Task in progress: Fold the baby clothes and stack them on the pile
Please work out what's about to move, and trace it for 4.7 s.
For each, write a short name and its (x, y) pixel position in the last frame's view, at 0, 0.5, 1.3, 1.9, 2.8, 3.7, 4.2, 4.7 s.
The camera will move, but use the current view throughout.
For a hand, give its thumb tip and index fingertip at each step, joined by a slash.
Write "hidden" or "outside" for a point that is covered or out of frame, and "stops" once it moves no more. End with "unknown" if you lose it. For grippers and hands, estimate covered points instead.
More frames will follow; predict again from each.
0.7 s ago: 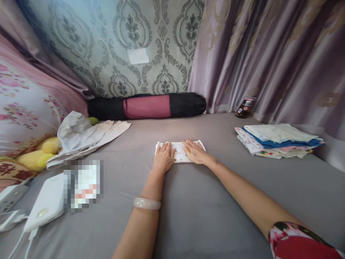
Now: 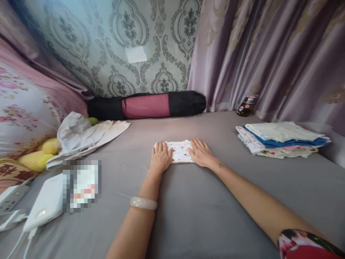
left hand: (171, 150)/(166, 144) (169, 147)/(166, 144) (162, 147)/(162, 146) (161, 143)/(163, 140) (161, 138)/(163, 137) (154, 166)/(161, 167) (163, 161)/(165, 162) (179, 156)/(178, 148)
right hand: (188, 149)/(191, 141) (189, 148)/(190, 142) (194, 146)/(193, 145) (195, 143)/(193, 142) (204, 141)/(201, 138) (209, 162)/(202, 166) (204, 160)/(196, 162) (181, 157)/(179, 147)

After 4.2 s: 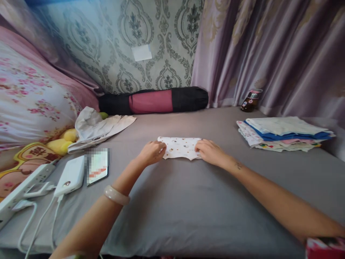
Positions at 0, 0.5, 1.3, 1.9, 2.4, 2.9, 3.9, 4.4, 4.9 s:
left hand: (164, 149)/(166, 151) (179, 146)/(179, 139) (177, 145)/(168, 139) (171, 142)/(166, 137) (168, 141)/(165, 137) (158, 142)/(160, 138) (150, 143)/(153, 137) (150, 142)/(152, 137) (148, 140)/(150, 135)
right hand: (202, 150)/(195, 152) (181, 147)/(180, 139) (185, 146)/(191, 138) (186, 143)/(189, 135) (186, 144)/(188, 138) (177, 146)/(178, 139) (167, 144)/(168, 138) (158, 144)/(162, 137) (156, 144)/(159, 137)

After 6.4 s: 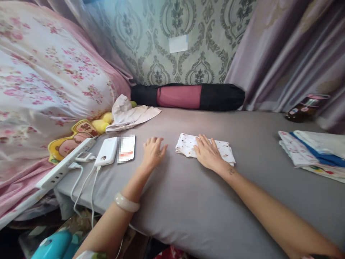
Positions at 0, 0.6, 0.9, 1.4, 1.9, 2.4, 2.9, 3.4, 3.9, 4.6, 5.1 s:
white patterned baby garment: (205, 149) (205, 148) (206, 148) (205, 147) (206, 148) (208, 148) (208, 148) (208, 148) (215, 146) outside outside
left hand: (165, 145)/(163, 140) (195, 139)/(196, 139) (194, 141)/(195, 138) (200, 146)/(198, 139) unknown
right hand: (196, 146)/(196, 138) (196, 148)/(194, 139) (198, 145)/(197, 137) (204, 147)/(205, 140) (210, 147)/(214, 139) (216, 144)/(216, 140) (231, 149)/(236, 157) (224, 150)/(228, 154) (228, 150)/(233, 153) outside outside

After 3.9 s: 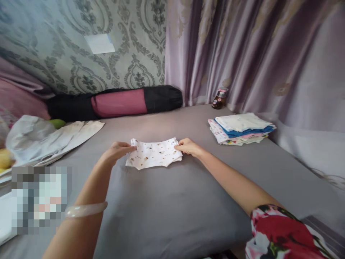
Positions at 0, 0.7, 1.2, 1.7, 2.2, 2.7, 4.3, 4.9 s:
white patterned baby garment: (155, 153) (233, 116) (253, 111) (249, 116) (245, 119) (241, 120) (221, 120) (221, 120)
left hand: (139, 147)/(133, 151) (206, 117)/(203, 121) (228, 112)/(225, 116) (229, 117)/(227, 121) (232, 123)/(231, 121) (231, 132)/(231, 126) (148, 135)/(146, 134) (123, 139)/(127, 137)
right hand: (175, 147)/(179, 150) (239, 113)/(240, 115) (266, 107)/(263, 108) (268, 109)/(268, 108) (261, 113)/(260, 112) (250, 115)/(248, 116) unknown

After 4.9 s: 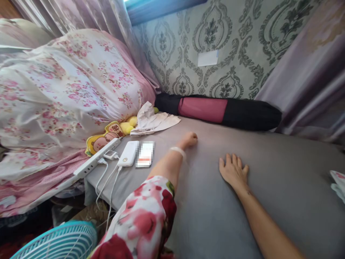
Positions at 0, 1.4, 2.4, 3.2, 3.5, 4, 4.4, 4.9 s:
plain white long-sleeved baby shirt: (151, 119) (162, 115) (209, 146) (235, 161) (233, 163) (237, 161) stops
left hand: (194, 140)/(196, 140) (163, 101)/(162, 104) (222, 143)/(224, 143) (234, 155)/(233, 153) (236, 157)/(235, 158) (223, 149)/(220, 147) (225, 152)/(222, 153) (223, 147)/(219, 151)
right hand: (222, 160)/(227, 156) (223, 161)/(228, 155) (233, 155)/(234, 145) (269, 158)/(261, 155) (237, 160)/(233, 155) (258, 153)/(257, 154) (257, 154)/(255, 154) (253, 157)/(252, 160)

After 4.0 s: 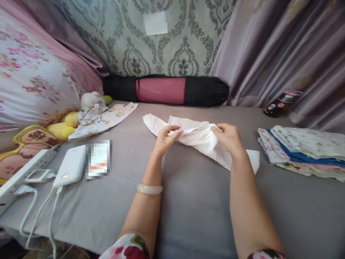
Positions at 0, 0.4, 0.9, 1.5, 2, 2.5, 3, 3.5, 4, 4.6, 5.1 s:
plain white long-sleeved baby shirt: (197, 138) (197, 138) (196, 138) (197, 139) (198, 138) (196, 138) (202, 132) (204, 147) (208, 107) (219, 144) (188, 166)
left hand: (182, 131)/(181, 130) (185, 133)/(183, 135) (181, 129)/(180, 134) (184, 132)/(184, 132) (187, 135)/(186, 134) (182, 131)/(181, 134) (173, 113)/(172, 114) (157, 70)/(149, 78) (162, 55)/(159, 64) unknown
right hand: (212, 128)/(213, 127) (212, 128)/(211, 128) (210, 132)/(209, 133) (187, 131)/(186, 135) (189, 128)/(187, 131) (207, 135)/(206, 138) (236, 123)/(228, 120) (301, 77)/(276, 84) (289, 44)/(271, 56) unknown

